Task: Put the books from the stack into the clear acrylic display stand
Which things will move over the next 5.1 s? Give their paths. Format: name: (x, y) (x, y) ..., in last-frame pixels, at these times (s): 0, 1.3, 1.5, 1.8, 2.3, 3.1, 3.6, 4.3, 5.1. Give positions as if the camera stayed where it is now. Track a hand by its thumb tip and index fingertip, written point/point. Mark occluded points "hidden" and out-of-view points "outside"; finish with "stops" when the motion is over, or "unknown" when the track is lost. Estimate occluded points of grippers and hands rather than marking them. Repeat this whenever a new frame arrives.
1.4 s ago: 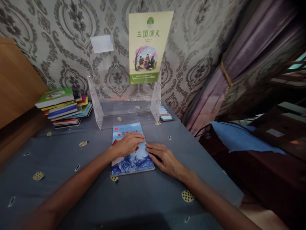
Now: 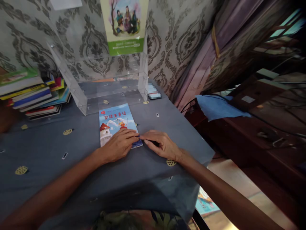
blue fairy tale book: (119, 127) (117, 128) (117, 130) (118, 129) (119, 130) (120, 129) (123, 132) (104, 93) (120, 140)
left hand: (132, 142)/(141, 141) (135, 142)/(136, 142) (135, 145)/(138, 142) (130, 147)/(135, 141) (110, 130)/(114, 124) (98, 119)/(95, 115) (105, 121)/(106, 117) (85, 110)/(93, 103) (101, 160)/(119, 156)
right hand: (144, 141)/(137, 140) (144, 137)/(139, 137) (144, 137)/(139, 136) (144, 140)/(137, 137) (128, 122)/(125, 115) (126, 111)/(123, 107) (126, 109)/(124, 103) (130, 81)/(124, 70) (137, 140)/(126, 139)

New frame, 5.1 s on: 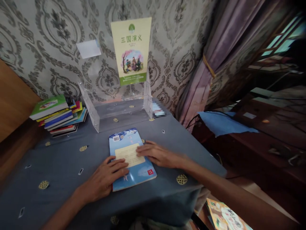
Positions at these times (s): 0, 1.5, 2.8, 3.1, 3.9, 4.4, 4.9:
blue fairy tale book: (130, 157) (129, 157) (131, 155) (131, 157) (135, 128) (123, 123) (125, 128)
left hand: (113, 176)/(130, 173) (133, 143)/(140, 140) (103, 167)/(121, 160) (113, 165)/(127, 163) (113, 130)/(117, 131) (102, 111)/(115, 110) (109, 118)/(118, 118)
right hand: (146, 157)/(136, 156) (139, 133)/(133, 130) (143, 152)/(136, 146) (144, 152)/(136, 146) (143, 134)/(140, 125) (132, 111)/(127, 110) (136, 117)/(132, 117)

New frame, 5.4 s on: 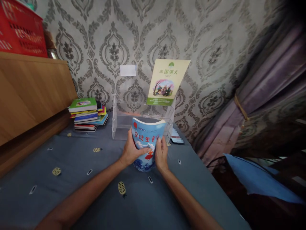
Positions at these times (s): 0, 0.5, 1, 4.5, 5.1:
blue fairy tale book: (146, 144) (147, 144) (146, 144) (168, 70) (166, 76)
left hand: (149, 148)/(136, 128) (151, 150)/(139, 129) (149, 148)/(140, 134) (156, 79)/(155, 72) (155, 83)/(154, 77)

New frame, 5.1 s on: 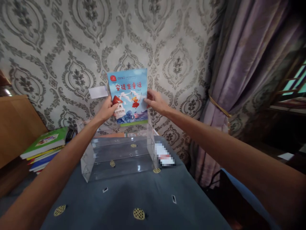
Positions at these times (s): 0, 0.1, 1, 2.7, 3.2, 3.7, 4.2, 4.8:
blue fairy tale book: (129, 96) (129, 98) (130, 102) stops
left hand: (120, 105)/(119, 98) (119, 106)/(118, 101) (120, 109)/(115, 104) (118, 101)/(119, 105) (119, 106)/(116, 106) (111, 121)/(109, 114) (97, 173)/(97, 164) (58, 155)/(56, 149)

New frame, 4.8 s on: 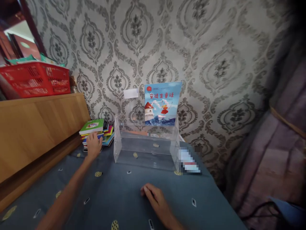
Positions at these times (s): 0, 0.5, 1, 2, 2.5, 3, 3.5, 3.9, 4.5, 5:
bright green book: (93, 126) (94, 125) (93, 126) (89, 138) (89, 153) (93, 176) (89, 191) (93, 212) (140, 208) (143, 207)
left hand: (102, 136)/(100, 132) (101, 131)/(99, 126) (99, 132)/(97, 127) (93, 148)/(94, 144) (91, 169)/(96, 161) (98, 166)/(99, 164) (99, 167)/(100, 161) (108, 179)/(110, 171) (144, 176)/(142, 168) (118, 172)/(118, 167)
right hand: (143, 186)/(141, 196) (141, 185)/(140, 195) (140, 185)/(139, 194) (139, 188)/(140, 196) (139, 189)/(140, 197) (138, 189)/(139, 196) (139, 189)/(139, 198) (137, 194)/(135, 193) (151, 183)/(148, 177) (153, 187)/(149, 178)

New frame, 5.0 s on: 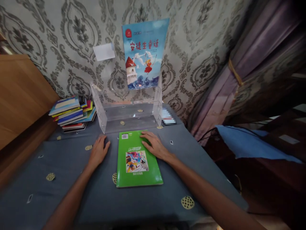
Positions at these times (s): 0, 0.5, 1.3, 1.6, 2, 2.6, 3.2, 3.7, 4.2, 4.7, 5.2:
bright green book: (137, 158) (137, 158) (136, 159) (136, 159) (135, 157) (138, 157) (137, 151) stops
left hand: (109, 141)/(108, 137) (128, 139)/(130, 135) (146, 140)/(149, 134) (146, 140)/(150, 134) (147, 144)/(151, 139) (152, 188)/(161, 176) (153, 177)/(159, 166) (152, 176)/(157, 167) (152, 177)/(157, 169) (155, 176)/(152, 163) (153, 173)/(152, 163)
right hand: (143, 142)/(139, 137) (143, 139)/(139, 133) (150, 129)/(145, 127) (150, 129)/(145, 127) (148, 130)/(145, 128) (147, 133)/(143, 130) (149, 134)/(144, 131) (149, 136)/(144, 134) (160, 163)/(152, 160) (156, 178)/(150, 166) (157, 175)/(149, 162)

